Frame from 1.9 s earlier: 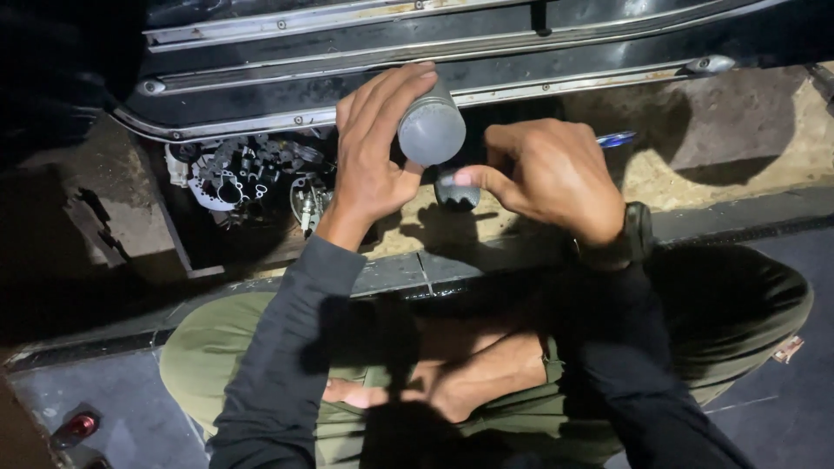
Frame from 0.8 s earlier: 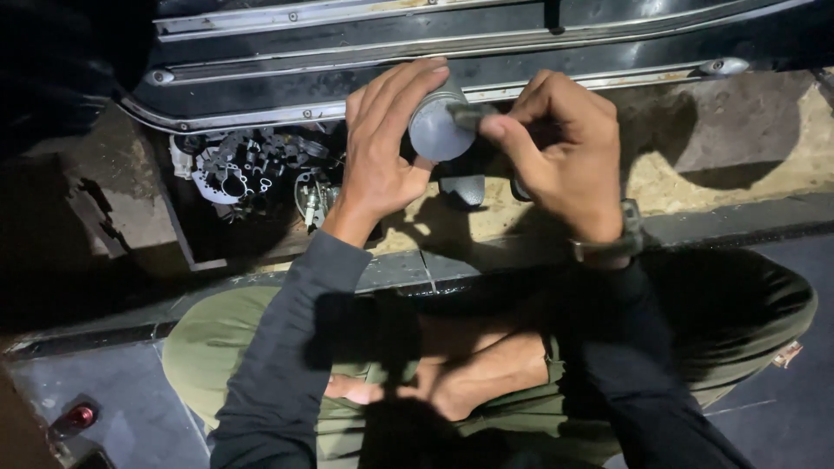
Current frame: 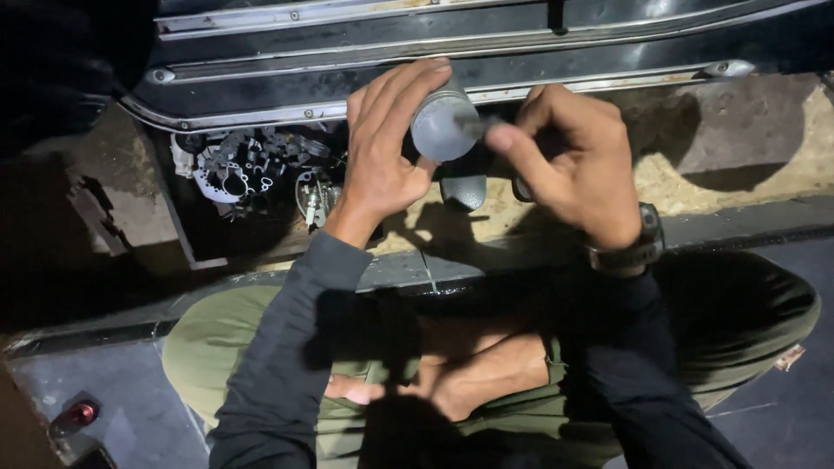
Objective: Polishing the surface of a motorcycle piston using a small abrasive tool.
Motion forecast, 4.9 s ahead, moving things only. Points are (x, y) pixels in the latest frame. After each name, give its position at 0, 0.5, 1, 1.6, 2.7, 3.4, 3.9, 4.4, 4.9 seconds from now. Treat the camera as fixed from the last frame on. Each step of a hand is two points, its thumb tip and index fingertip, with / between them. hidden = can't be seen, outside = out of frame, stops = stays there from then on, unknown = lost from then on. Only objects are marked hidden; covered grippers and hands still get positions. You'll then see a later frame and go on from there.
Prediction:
silver motorcycle piston: (443, 122) (442, 125) (444, 123) (444, 122) (446, 120) (461, 228) (459, 235) (456, 242) (445, 232)
small flat abrasive strip: (477, 126) (454, 139) (472, 117) (459, 129) (465, 131) (538, 200) (491, 244) (476, 261) (460, 257)
left hand: (430, 151)/(447, 73) (445, 145)/(448, 77) (443, 145)/(447, 73) (441, 145)/(448, 71) (448, 147)/(448, 74) (483, 244)/(460, 196) (478, 249)/(454, 207) (474, 253)/(454, 218) (465, 242)/(444, 209)
right hand: (489, 136)/(527, 150) (467, 159)/(503, 167) (489, 128)/(520, 144) (471, 144)/(508, 158) (479, 141)/(516, 156) (557, 222)/(553, 219) (513, 252)/(506, 243) (500, 271)/(497, 265) (488, 258)/(484, 255)

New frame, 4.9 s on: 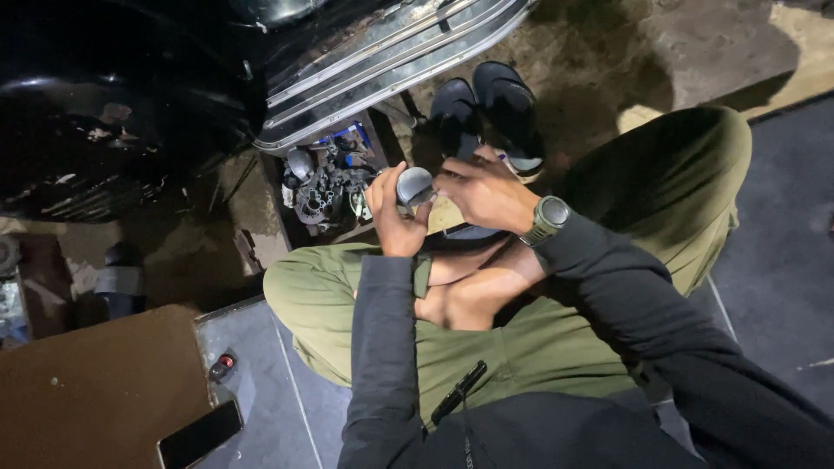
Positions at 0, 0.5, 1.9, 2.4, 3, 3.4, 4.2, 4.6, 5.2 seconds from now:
silver motorcycle piston: (414, 186) (402, 173) (397, 150) (396, 151) (396, 152) (407, 156) stops
small flat abrasive strip: (422, 195) (415, 175) (420, 161) (431, 142) (432, 144) (421, 162) (420, 149) (418, 155) (427, 145)
left hand: (438, 197)/(404, 163) (426, 182)/(389, 148) (421, 161)/(386, 120) (419, 161)/(383, 122) (418, 160)/(384, 122) (426, 169)/(398, 127) (429, 169)/(396, 126) (431, 176)/(405, 132) (430, 174)/(405, 134)
right hand: (445, 193)/(442, 192) (441, 174)/(440, 174) (456, 167)/(445, 155) (454, 147)/(454, 142) (456, 149)/(457, 151) (451, 161)/(444, 160) (448, 151)/(440, 142) (449, 156)/(436, 147) (450, 141)/(444, 135)

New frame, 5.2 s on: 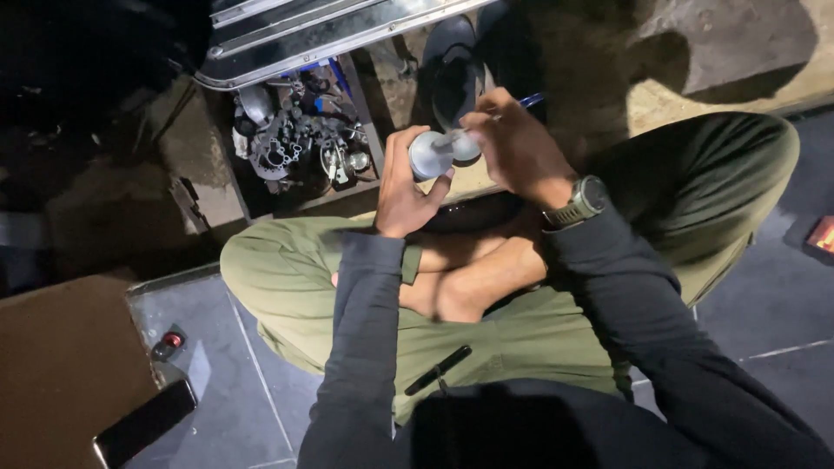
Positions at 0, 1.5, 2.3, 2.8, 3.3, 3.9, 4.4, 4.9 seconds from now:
small flat abrasive strip: (450, 139) (430, 165) (433, 162) (446, 143) (444, 142) (430, 160) (450, 135) (454, 129)
left hand: (450, 170)/(427, 126) (458, 176)/(436, 137) (460, 176)/(438, 135) (461, 176)/(439, 135) (458, 174)/(437, 133) (455, 173)/(439, 132) (463, 174)/(439, 132) (443, 172)/(437, 149)
right hand: (475, 136)/(469, 129) (451, 161)/(447, 155) (454, 160)/(451, 157) (465, 142)/(465, 135) (464, 145)/(460, 134) (450, 156)/(441, 149) (474, 132)/(471, 128) (475, 127)/(474, 122)

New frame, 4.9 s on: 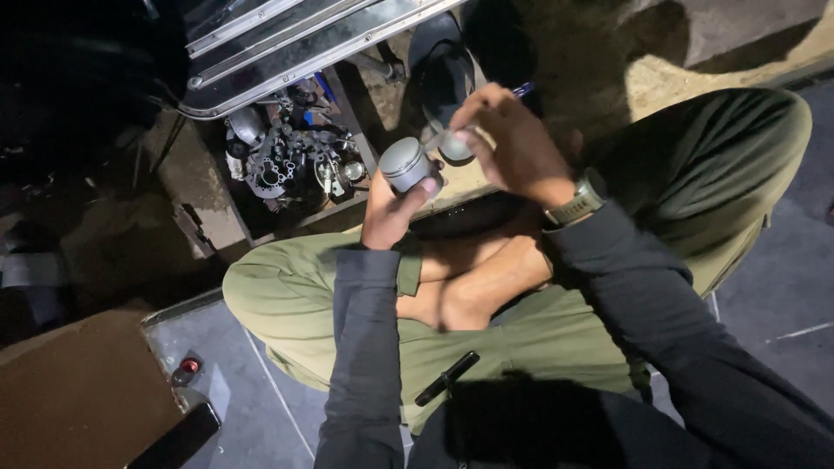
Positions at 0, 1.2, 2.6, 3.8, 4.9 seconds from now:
small flat abrasive strip: (438, 141) (426, 154) stops
left hand: (431, 185)/(423, 162) (431, 192)/(427, 157) (422, 181)/(407, 140) (401, 174)/(403, 146) (418, 183)/(402, 147)
right hand: (459, 137)/(457, 131) (447, 155)/(443, 152) (452, 147)/(453, 141) (448, 151)/(449, 152) (445, 153)/(446, 152)

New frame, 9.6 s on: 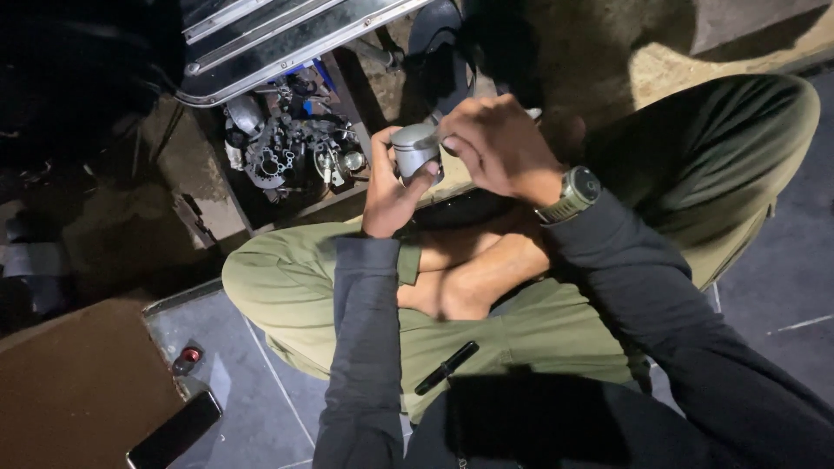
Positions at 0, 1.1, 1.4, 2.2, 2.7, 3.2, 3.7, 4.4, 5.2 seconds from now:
small flat abrasive strip: (429, 135) (433, 133) (430, 137) (438, 129) (443, 126) (426, 135) (445, 128) stops
right hand: (448, 137)/(447, 139) (451, 140)/(458, 137) (448, 140)/(451, 139) (460, 139)/(457, 132) (465, 128)/(462, 115) (457, 141)/(448, 131) (470, 125)/(467, 117) stops

